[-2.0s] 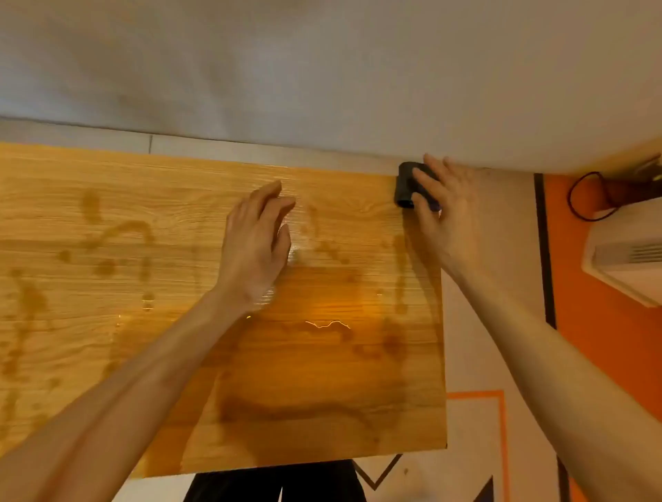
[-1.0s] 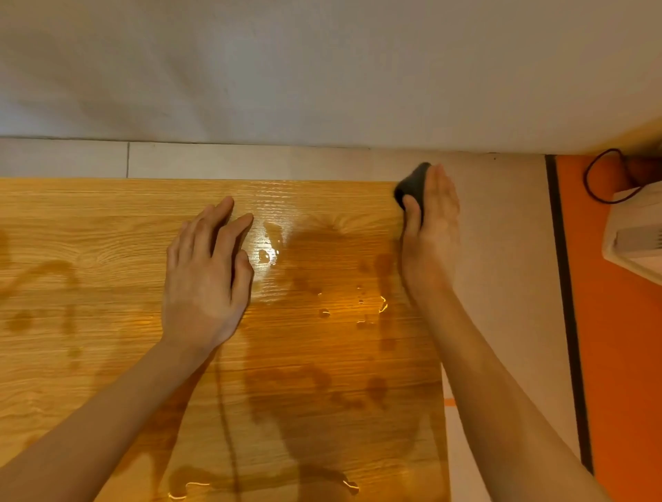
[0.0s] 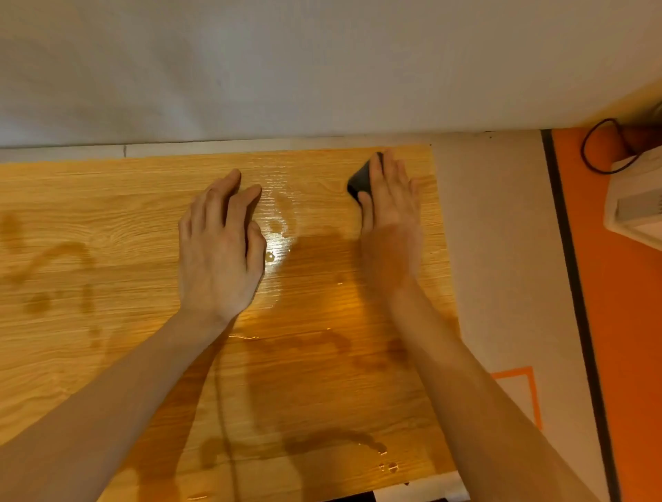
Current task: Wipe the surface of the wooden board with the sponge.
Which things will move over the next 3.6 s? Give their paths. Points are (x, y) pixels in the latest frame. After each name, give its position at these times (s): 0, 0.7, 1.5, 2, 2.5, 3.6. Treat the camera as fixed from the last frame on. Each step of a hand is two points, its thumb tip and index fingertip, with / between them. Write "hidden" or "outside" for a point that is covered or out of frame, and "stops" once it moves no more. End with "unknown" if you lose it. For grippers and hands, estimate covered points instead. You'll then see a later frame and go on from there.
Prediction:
dark gray sponge: (369, 179) (384, 264) (341, 284) (365, 316) (345, 344) (370, 309)
left hand: (250, 221)/(250, 191) (249, 222)/(249, 189) (249, 221)/(251, 189) (263, 350)/(256, 307) (264, 350)/(253, 310) (270, 348)/(254, 310)
right hand: (365, 196)/(385, 155) (382, 283)/(390, 243) (344, 308)/(354, 262) (373, 336)/(378, 296) (351, 374)/(352, 323) (368, 322)/(371, 284)

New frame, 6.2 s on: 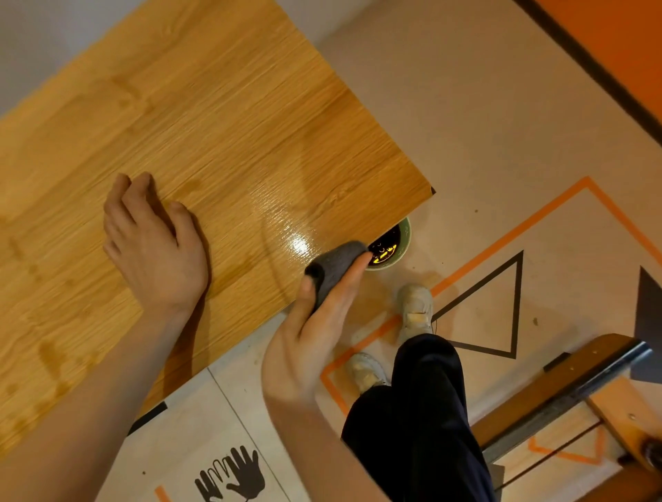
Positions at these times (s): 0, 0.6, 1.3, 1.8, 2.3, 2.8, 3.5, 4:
dark gray sponge: (334, 268) (443, 187) (332, 71) (328, 95) (320, 95) (321, 68) (267, 0) outside
left hand: (167, 204)/(138, 179) (168, 204)/(139, 179) (168, 204)/(142, 186) (167, 200)/(142, 183) (168, 203)/(141, 191) (99, 139)/(72, 99) (98, 128)/(80, 112) (101, 131)/(84, 113)
right hand: (310, 273)/(371, 248) (440, 180)/(431, 167) (338, 63)/(331, 39) (342, 129)/(341, 75) (339, 133)/(332, 73) (326, 79)/(324, 48) (266, 7)/outside outside

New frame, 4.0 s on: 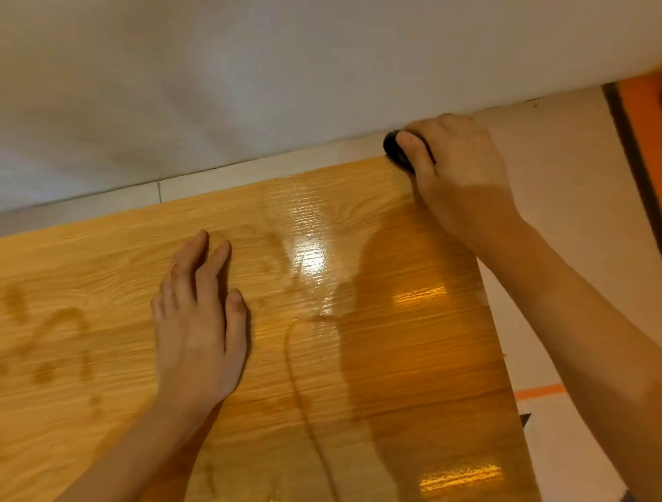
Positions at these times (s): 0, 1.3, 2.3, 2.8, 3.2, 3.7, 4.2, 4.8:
dark gray sponge: (403, 149) (230, 184) (141, 255) (171, 311) (192, 250) (221, 291) (234, 274) (263, 323)
left hand: (229, 287)/(217, 246) (119, 332)/(97, 288) (123, 330)/(101, 288) (122, 332)/(96, 291) (120, 331)/(96, 291) stops
right hand: (406, 130)/(407, 131) (229, 158)/(245, 177) (164, 287)/(136, 249) (195, 341)/(168, 297) (219, 280)/(183, 234) (239, 323)/(217, 275) (260, 295)/(239, 248) (277, 350)/(266, 305)

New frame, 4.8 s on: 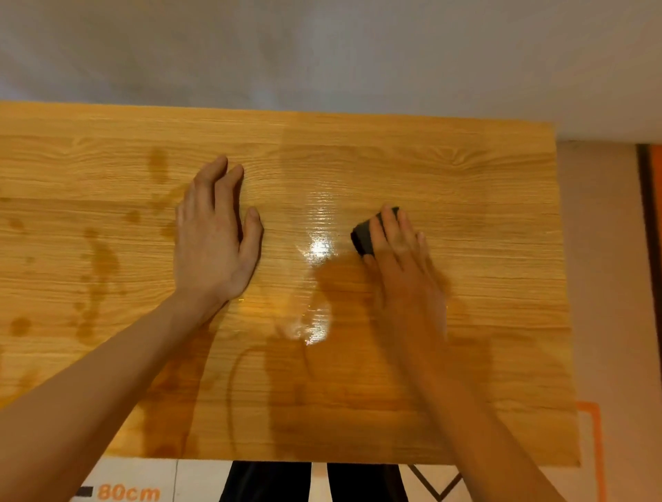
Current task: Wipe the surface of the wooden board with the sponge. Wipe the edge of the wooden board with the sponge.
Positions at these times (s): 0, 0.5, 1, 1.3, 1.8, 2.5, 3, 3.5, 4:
dark gray sponge: (374, 232) (314, 221) (275, 248) (428, 269) (451, 259) (385, 295) (332, 301) (291, 307) (353, 298)
left hand: (249, 205)/(232, 170) (249, 206)/(235, 171) (221, 255)/(217, 214) (218, 292)/(212, 247) (219, 290)/(210, 250) stops
right hand: (378, 259)/(383, 216) (318, 246)/(321, 211) (279, 260)/(285, 230) (421, 283)/(447, 252) (450, 273)/(465, 242) (379, 314)/(392, 280) (329, 323)/(336, 287) (292, 336)/(291, 296) (353, 323)/(354, 287)

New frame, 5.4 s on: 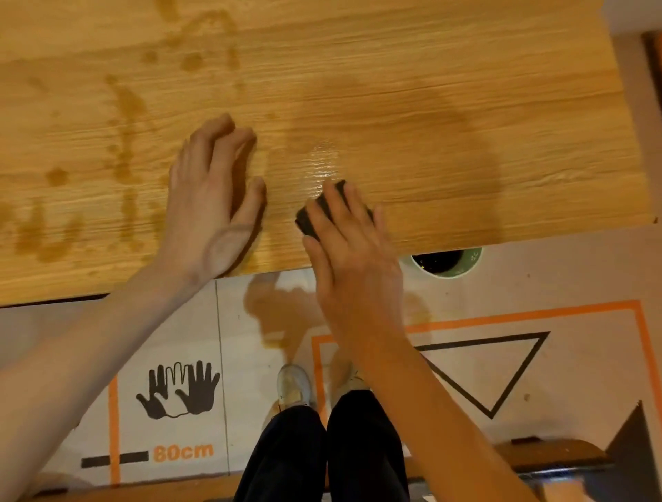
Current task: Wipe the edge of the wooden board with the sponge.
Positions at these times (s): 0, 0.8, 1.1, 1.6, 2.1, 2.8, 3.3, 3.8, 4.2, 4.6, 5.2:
dark gray sponge: (326, 211) (485, 225) (412, 244) (344, 250) (388, 244) (242, 262) (294, 255) (291, 162) (288, 133) (245, 150) (171, 201)
left hand: (257, 176)/(246, 133) (254, 195)/(245, 153) (255, 195)/(247, 153) (254, 194)/(244, 150) (254, 194)/(245, 152) (86, 209)/(77, 169) (87, 208)/(79, 173) stops
right hand: (325, 238)/(323, 199) (501, 228)/(494, 194) (423, 266)/(415, 217) (366, 263)/(348, 240) (400, 259)/(387, 236) (257, 276)/(240, 258) (300, 282)/(296, 240) (284, 177)/(293, 137) (283, 144)/(298, 113) (237, 156)/(244, 123) (163, 219)/(165, 187)

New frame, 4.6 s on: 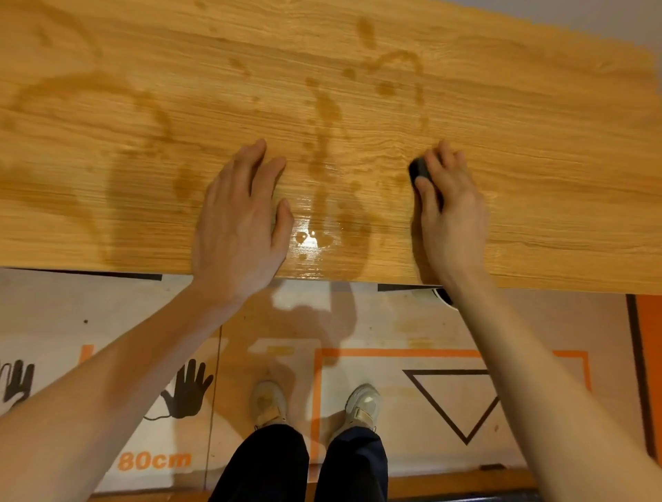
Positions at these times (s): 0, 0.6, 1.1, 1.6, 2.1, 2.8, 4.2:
dark gray sponge: (426, 176) (367, 206) (337, 216) (350, 178) (351, 169) (403, 149) (456, 101)
left hand: (280, 196)/(271, 160) (279, 199)/(271, 162) (280, 198)/(274, 162) (281, 200)/(274, 162) (282, 199)/(272, 161) (288, 162)/(282, 132) (287, 80)/(283, 49)
right hand: (424, 180)/(428, 153) (357, 221)/(359, 192) (332, 237)/(324, 206) (358, 204)/(348, 162) (354, 206)/(345, 157) (409, 184)/(400, 142) (447, 114)/(459, 94)

